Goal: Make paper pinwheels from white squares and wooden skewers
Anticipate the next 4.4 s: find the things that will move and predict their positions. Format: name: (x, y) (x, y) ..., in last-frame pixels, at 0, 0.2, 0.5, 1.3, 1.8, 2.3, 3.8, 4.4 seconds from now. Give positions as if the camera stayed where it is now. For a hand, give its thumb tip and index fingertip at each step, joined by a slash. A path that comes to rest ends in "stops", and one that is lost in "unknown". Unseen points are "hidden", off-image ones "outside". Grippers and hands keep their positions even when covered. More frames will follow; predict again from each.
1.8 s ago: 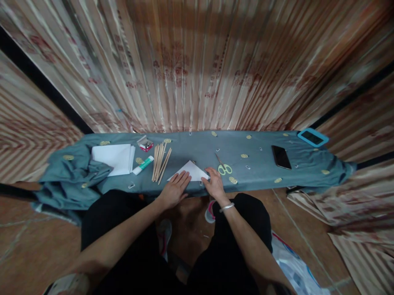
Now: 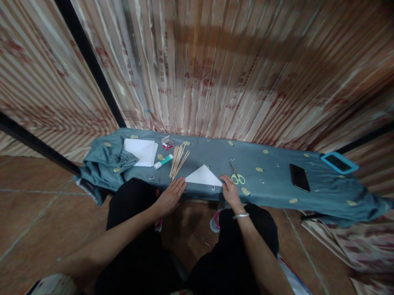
white paper square: (204, 176) (204, 176) (203, 172) (203, 175) (203, 172) (208, 178) (203, 167) (200, 163)
left hand: (177, 201)/(187, 184) (176, 201)/(186, 184) (176, 199)/(186, 184) (177, 197)/(187, 183) (182, 197)/(188, 181) (201, 170)/(200, 165) (197, 165)/(195, 166) (192, 160)/(191, 161)
right hand: (224, 185)/(218, 178) (226, 187)/(218, 178) (224, 184)/(218, 178) (210, 183)/(213, 175) (218, 179)/(217, 179) (221, 175)/(220, 174) (236, 173)/(234, 170) (234, 176)/(238, 175)

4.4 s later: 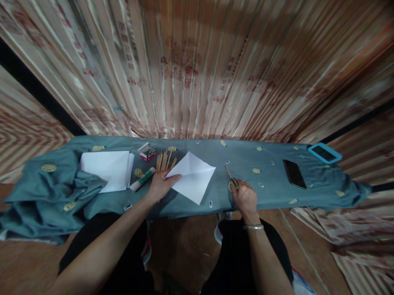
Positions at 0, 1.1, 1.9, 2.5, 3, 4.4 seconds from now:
white paper square: (192, 177) (178, 159) (184, 163) stops
green-handled scissors: (231, 179) (205, 199) (199, 202) stops
left hand: (182, 176)/(180, 175) (167, 163)/(166, 163) (173, 167)/(173, 166) stops
right hand: (232, 185)/(235, 182) (208, 203)/(195, 197) (199, 208)/(190, 201) (199, 209)/(190, 202) (197, 208)/(191, 202) (195, 207)/(191, 202)

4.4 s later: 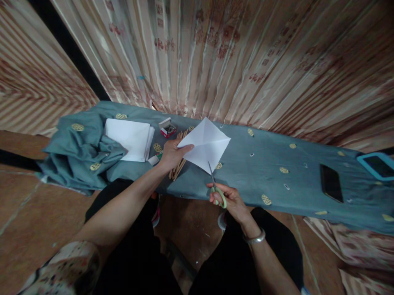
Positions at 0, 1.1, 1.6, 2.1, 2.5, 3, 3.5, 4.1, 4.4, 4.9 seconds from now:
white paper square: (206, 143) (208, 147) (210, 152) (210, 152) (210, 151) (212, 155) stops
left hand: (195, 147)/(193, 145) (196, 150)/(194, 149) (199, 153)/(198, 151) (199, 153)/(198, 150) (199, 154)/(197, 150) (200, 155)/(198, 152) (200, 156)/(199, 153) (202, 158)/(199, 157) stops
right hand: (212, 193)/(206, 186) (212, 193)/(206, 187) (213, 191)/(207, 186) (213, 192)/(209, 185) (213, 192)/(210, 187) (214, 191)/(212, 189) stops

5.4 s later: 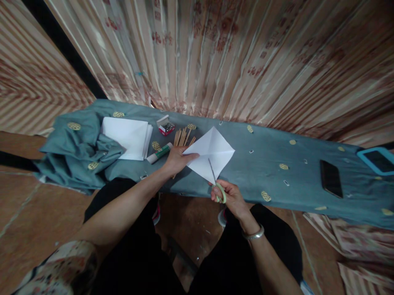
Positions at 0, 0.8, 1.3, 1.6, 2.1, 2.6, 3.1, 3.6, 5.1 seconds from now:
white paper square: (211, 154) (207, 148) (208, 157) (210, 176) (210, 175) (214, 155) (206, 152) (202, 147) (199, 140)
green-handled scissors: (216, 182) (218, 186) (258, 174) (251, 175) (243, 173) (236, 164) (230, 162) (220, 164) (201, 185)
left hand: (200, 156)/(197, 156) (196, 151)/(194, 150) (197, 158)/(193, 157) (201, 173)/(197, 171) (202, 163)/(201, 154) (209, 167)/(208, 157) (205, 163)/(202, 155) (202, 156)/(197, 150) (200, 149)/(196, 147)
right hand: (213, 187)/(210, 190) (215, 194)/(211, 184) (246, 177)/(247, 171) (236, 182)/(242, 170) (228, 183)/(233, 171) (223, 167)/(229, 162) (216, 164)/(222, 161) (207, 170)/(211, 164) (194, 187)/(194, 188)

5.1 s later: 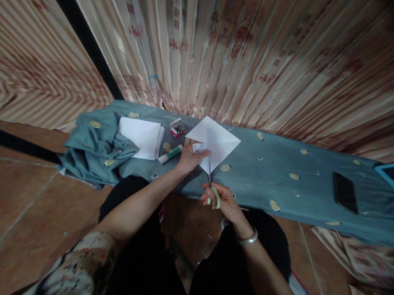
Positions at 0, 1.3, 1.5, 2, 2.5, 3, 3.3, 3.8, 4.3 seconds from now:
white paper square: (211, 143) (211, 144) (212, 144) (212, 143) (214, 147) (214, 148) (217, 150) (217, 151) (219, 153)
green-handled scissors: (211, 188) (212, 186) (212, 185) (214, 184) (216, 185) stops
left hand: (211, 152)/(207, 150) (212, 154)/(207, 150) (211, 154)/(207, 150) (210, 151)/(206, 147) (210, 157)/(207, 153) (210, 158)/(208, 152) (211, 160)/(209, 155) (212, 161)/(210, 156) (212, 163)/(210, 156)

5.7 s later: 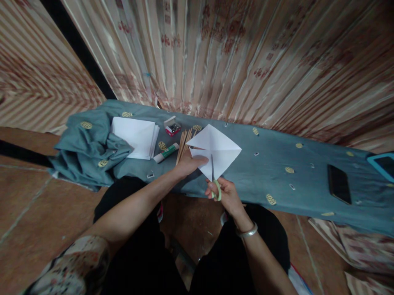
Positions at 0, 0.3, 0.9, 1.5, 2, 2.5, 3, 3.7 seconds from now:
white paper square: (212, 150) (208, 141) (218, 158) (224, 162) (224, 153) (209, 144) (207, 139) (210, 143)
green-handled scissors: (214, 181) (219, 183) (259, 172) (253, 169) (249, 167) (232, 175) (222, 186) (222, 185)
left hand: (208, 160)/(206, 153) (204, 152)/(200, 146) (205, 166)/(207, 161) (215, 160)/(215, 158) (217, 165)/(216, 165) (211, 156)/(205, 147) (208, 152)/(201, 140) (211, 155)/(205, 142)
right hand: (207, 183)/(206, 186) (214, 186)/(210, 186) (256, 170)/(246, 168) (240, 170)/(242, 167) (236, 165)/(240, 165) (230, 171)/(221, 173) (220, 186)/(212, 188) (219, 186)/(212, 189)

